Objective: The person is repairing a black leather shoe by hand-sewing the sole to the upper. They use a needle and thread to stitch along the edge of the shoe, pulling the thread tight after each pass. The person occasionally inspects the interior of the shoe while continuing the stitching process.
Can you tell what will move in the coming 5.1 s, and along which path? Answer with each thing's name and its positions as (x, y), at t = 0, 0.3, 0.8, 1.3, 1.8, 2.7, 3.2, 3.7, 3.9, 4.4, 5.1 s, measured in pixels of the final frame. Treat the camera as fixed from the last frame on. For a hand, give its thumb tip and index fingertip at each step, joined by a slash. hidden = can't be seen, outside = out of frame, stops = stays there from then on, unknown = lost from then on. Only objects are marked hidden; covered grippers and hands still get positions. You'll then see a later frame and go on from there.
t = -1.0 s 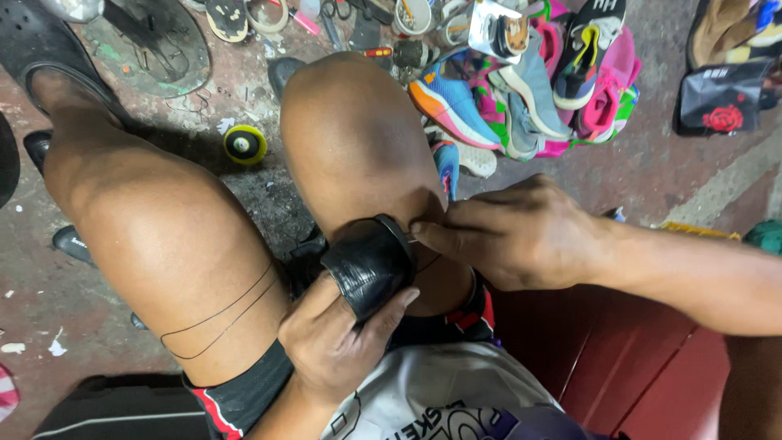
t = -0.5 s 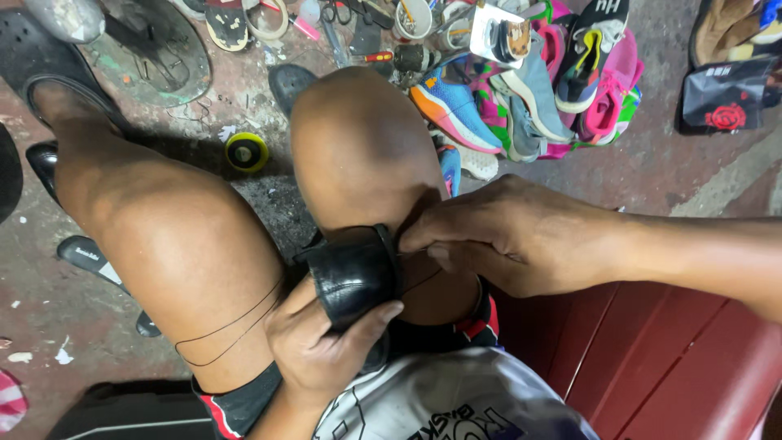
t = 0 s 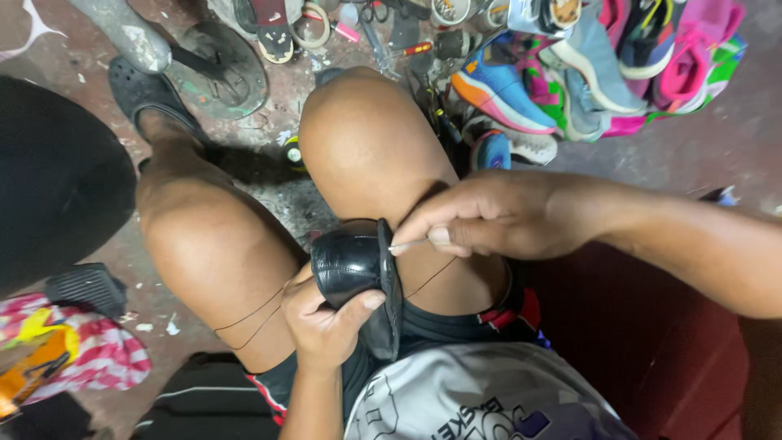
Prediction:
black leather shoe: (363, 276) (358, 278) (354, 281) (359, 281) (371, 288) (375, 289) (376, 289) (369, 292) (365, 294) (362, 291) (371, 285)
stitching needle awl: (401, 246) (390, 247) (383, 245) (380, 251) (412, 258) (405, 260) (408, 257) (398, 257) (393, 261) (387, 256) (409, 246)
left hand: (384, 294)/(367, 268) (366, 298)/(354, 274) (343, 304)/(339, 276) (360, 301)/(351, 274) (397, 303)/(380, 281) (404, 305)/(386, 284) (401, 303)/(385, 287) (397, 299)/(379, 284) (395, 299)/(375, 282) (392, 299)/(372, 280) (400, 299)/(377, 275)
right hand: (443, 243)/(402, 251) (441, 238)/(387, 248) (422, 245)/(386, 236) (448, 260)/(390, 244) (452, 260)/(424, 258) (454, 276)/(427, 260) (448, 270)/(428, 257) (429, 268)/(430, 257) (416, 268)/(421, 268) (410, 262)/(416, 255) (429, 245)/(418, 241)

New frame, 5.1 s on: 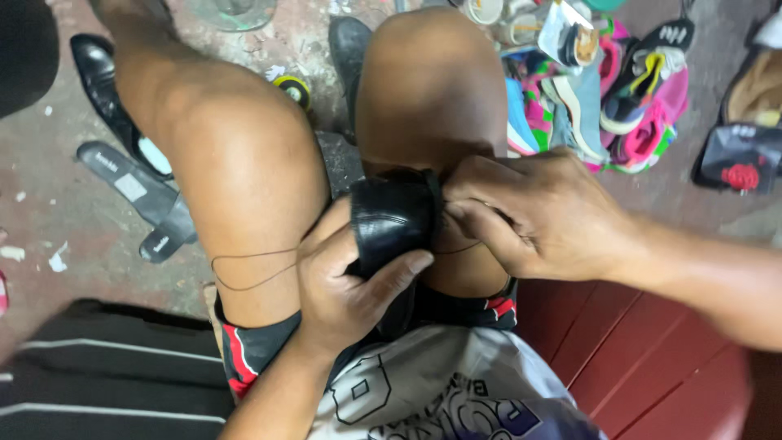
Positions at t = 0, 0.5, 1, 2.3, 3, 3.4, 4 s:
black leather shoe: (395, 235) (433, 231) (475, 236) (505, 261) (487, 225) (495, 208) (463, 240)
black sewing thread: (271, 253) (271, 253) (271, 253) (271, 253) (295, 215) (249, 236) (281, 232)
left hand: (428, 254)/(408, 224) (436, 297)/(423, 259) (496, 304)/(450, 207) (495, 286)/(463, 174) (531, 323)/(570, 281) (529, 282)/(554, 233) (590, 405)/(596, 371)
right hand: (466, 206)/(457, 199) (498, 194)/(492, 187) (538, 166)/(528, 164) (521, 135)/(497, 129) (534, 124)/(502, 116) (535, 117)/(510, 109) (504, 132)/(504, 136)

